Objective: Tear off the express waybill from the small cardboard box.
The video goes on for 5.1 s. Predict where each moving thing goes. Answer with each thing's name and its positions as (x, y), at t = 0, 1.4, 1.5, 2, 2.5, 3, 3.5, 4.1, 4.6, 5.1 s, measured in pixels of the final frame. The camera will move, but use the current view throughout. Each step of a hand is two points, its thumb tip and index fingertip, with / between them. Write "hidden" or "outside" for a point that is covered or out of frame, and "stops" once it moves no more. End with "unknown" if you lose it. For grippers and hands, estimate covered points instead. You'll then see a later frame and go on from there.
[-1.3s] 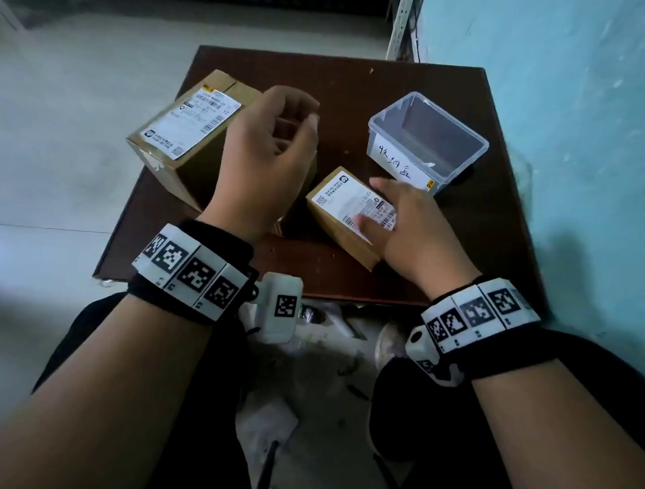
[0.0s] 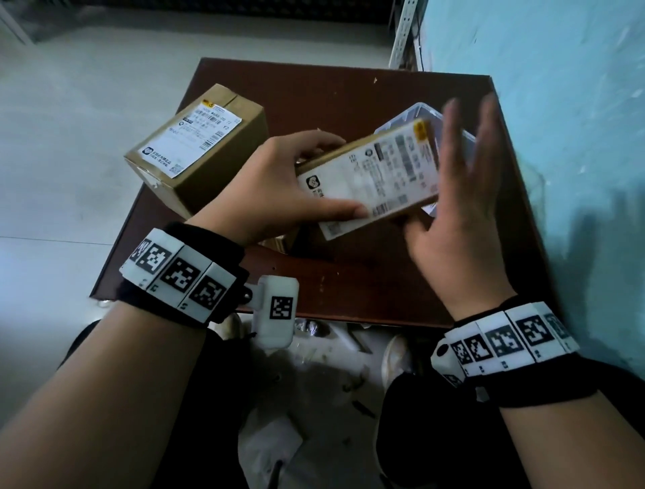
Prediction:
small cardboard box: (371, 176) (378, 150) (381, 152) (390, 157) (390, 162) (391, 164) (392, 165) (391, 165) stops
white express waybill: (371, 179) (374, 146) (376, 147) (373, 150) (372, 156) (374, 157) (373, 157) (374, 157) (374, 158) (370, 161)
left hand: (364, 208)/(345, 146) (392, 176)/(353, 128) (391, 182)/(359, 138) (386, 192)/(361, 146) (386, 189)/(364, 154) (386, 190)/(368, 156) (381, 191)/(364, 154) (380, 189)/(364, 152) (384, 188)/(364, 153) (383, 194)/(365, 162)
right hand: (413, 211)/(455, 112) (422, 181)/(397, 168) (420, 183)/(400, 169) (414, 180)/(414, 163) (412, 179)/(413, 164) (414, 179)/(410, 167) (408, 183)/(411, 167) (410, 182)/(415, 165) (416, 179)/(411, 168) (415, 182)/(408, 172)

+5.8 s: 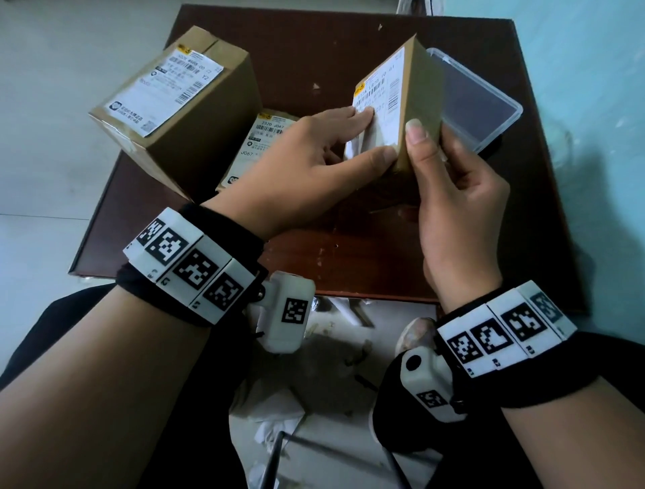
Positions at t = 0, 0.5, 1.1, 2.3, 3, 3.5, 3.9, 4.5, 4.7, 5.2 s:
small cardboard box: (398, 116) (400, 115) (398, 119) (400, 119) (400, 117) (400, 115) (414, 101) (424, 109) (424, 110) (376, 115)
white express waybill: (377, 107) (379, 104) (379, 109) (380, 110) (381, 108) (380, 104) (392, 93) (401, 98) (403, 99) (348, 99)
left hand: (389, 145)/(372, 113) (387, 144)/(371, 110) (382, 144)/(372, 126) (379, 136)/(368, 155) (372, 130)/(371, 142) (374, 127)/(366, 154) (391, 139)/(375, 111) (380, 157)/(382, 158) (384, 154)/(383, 159) (359, 143)/(357, 153)
right hand: (426, 129)/(423, 120) (422, 131)/(425, 116) (425, 131)/(421, 120) (424, 134)/(417, 123) (427, 130)/(419, 122) (429, 129)/(418, 122) (421, 135)/(424, 123) (428, 134)/(431, 122) (421, 138)/(466, 121) (390, 146)/(403, 113)

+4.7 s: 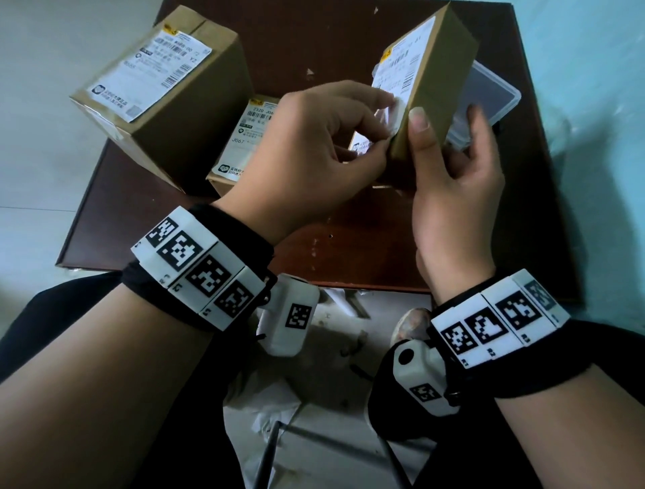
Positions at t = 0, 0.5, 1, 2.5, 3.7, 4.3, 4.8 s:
small cardboard box: (420, 93) (370, 97) (367, 123) (373, 134) (375, 111) (376, 114) (380, 110)
white express waybill: (398, 81) (341, 80) (353, 167) (361, 150) (350, 94) (350, 91) (346, 81)
left hand: (379, 138)/(378, 144) (353, 127)/(351, 138) (365, 126)/(359, 147) (354, 119)/(358, 142) (360, 103)/(351, 133) (366, 103)/(350, 138) (366, 92)/(353, 136)
right hand: (417, 121)/(463, 104) (385, 129)/(399, 95) (386, 125)/(410, 105) (410, 113)/(424, 105) (411, 122)/(413, 122) (419, 117)/(411, 126) (419, 113)/(389, 137)

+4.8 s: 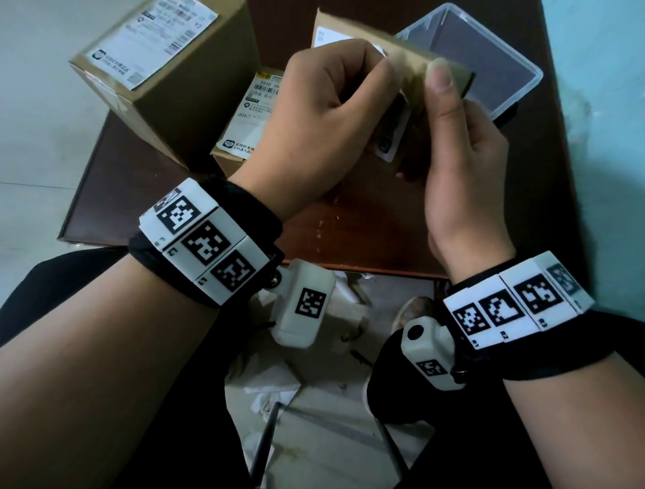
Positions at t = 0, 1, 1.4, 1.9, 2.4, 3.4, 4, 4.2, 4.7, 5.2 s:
small cardboard box: (395, 83) (396, 92) (402, 99) (405, 87) (406, 82) (406, 80) (407, 68) (406, 76) (433, 89) (420, 93)
white express waybill: (361, 48) (377, 68) (385, 87) (376, 70) (375, 64) (379, 57) (372, 43) (381, 50) (406, 76) (394, 75)
left hand: (382, 60)/(365, 111) (395, 74)/(369, 114) (379, 81)/(366, 117) (414, 94)/(378, 127) (414, 89)/(388, 118) (401, 85)/(378, 116) (383, 66)/(364, 94) (381, 73)/(362, 98) (391, 108)/(373, 131) (375, 109)/(355, 141)
right hand: (437, 85)/(403, 113) (427, 93)/(410, 92) (429, 92)/(409, 100) (441, 83)/(421, 96) (457, 80)/(425, 98) (441, 86)/(422, 101) (380, 132)/(430, 103) (419, 76)/(409, 93) (437, 79)/(438, 99) (429, 89)/(416, 88)

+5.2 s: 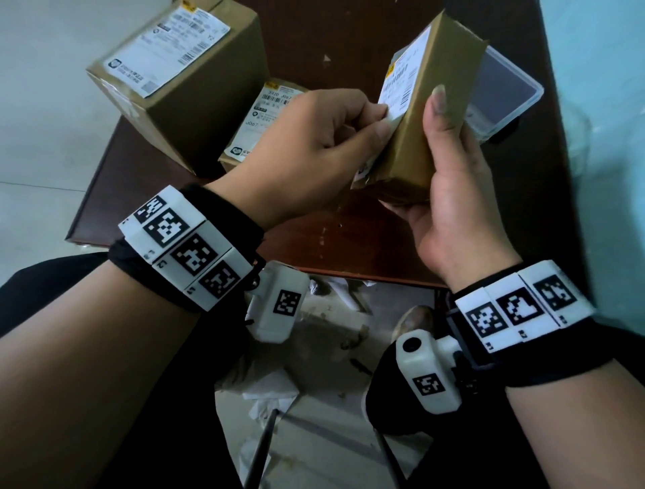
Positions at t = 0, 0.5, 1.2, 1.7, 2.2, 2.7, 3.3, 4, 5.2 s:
small cardboard box: (424, 106) (409, 118) (404, 109) (409, 106) (409, 106) (401, 116) (421, 109) (405, 121) (394, 133)
white express waybill: (399, 89) (387, 95) (383, 86) (388, 85) (385, 91) (376, 104) (402, 85) (387, 94) (376, 105)
left hand: (380, 121)/(360, 150) (375, 122)/(358, 145) (373, 117)/(351, 155) (372, 115)/(352, 146) (369, 116)/(361, 140) (362, 114)/(344, 145) (388, 120)/(379, 119) (370, 110)/(354, 130) (362, 112)/(347, 137)
right hand: (433, 103)/(420, 102) (391, 118)/(391, 114) (385, 112)/(391, 114) (391, 114)/(394, 115) (410, 102)/(402, 107) (408, 104)/(394, 114) (450, 91)/(410, 95) (400, 109)/(384, 107) (393, 119)/(376, 120)

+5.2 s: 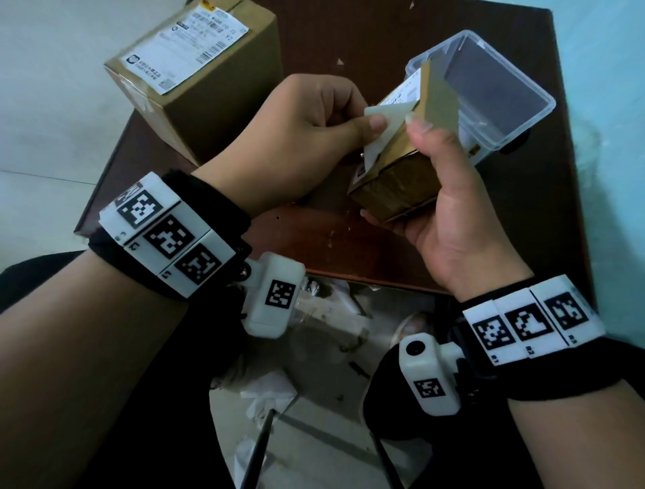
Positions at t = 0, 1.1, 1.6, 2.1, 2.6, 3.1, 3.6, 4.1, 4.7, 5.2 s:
small cardboard box: (409, 141) (431, 117) (432, 111) (434, 110) (433, 113) (432, 117) (429, 114) (411, 112) (418, 151) (420, 142)
white express waybill: (393, 113) (429, 80) (414, 75) (412, 77) (409, 79) (404, 86) (400, 88) (380, 97) (413, 111) (409, 109)
left hand: (379, 119)/(363, 143) (401, 121)/(401, 117) (390, 101)/(379, 115) (387, 101)/(374, 123) (381, 96)/(372, 118) (374, 92)/(364, 114) (362, 85)/(366, 114) (377, 102)/(365, 113) (383, 137)/(386, 137) (370, 126)/(374, 139)
right hand: (410, 128)/(391, 128) (472, 101)/(422, 100) (416, 105)/(404, 104) (407, 117)/(397, 102) (411, 125)/(398, 101) (402, 131)/(393, 115) (396, 140)/(392, 123) (388, 129)/(402, 107) (427, 106)/(422, 118) (425, 114)/(416, 123)

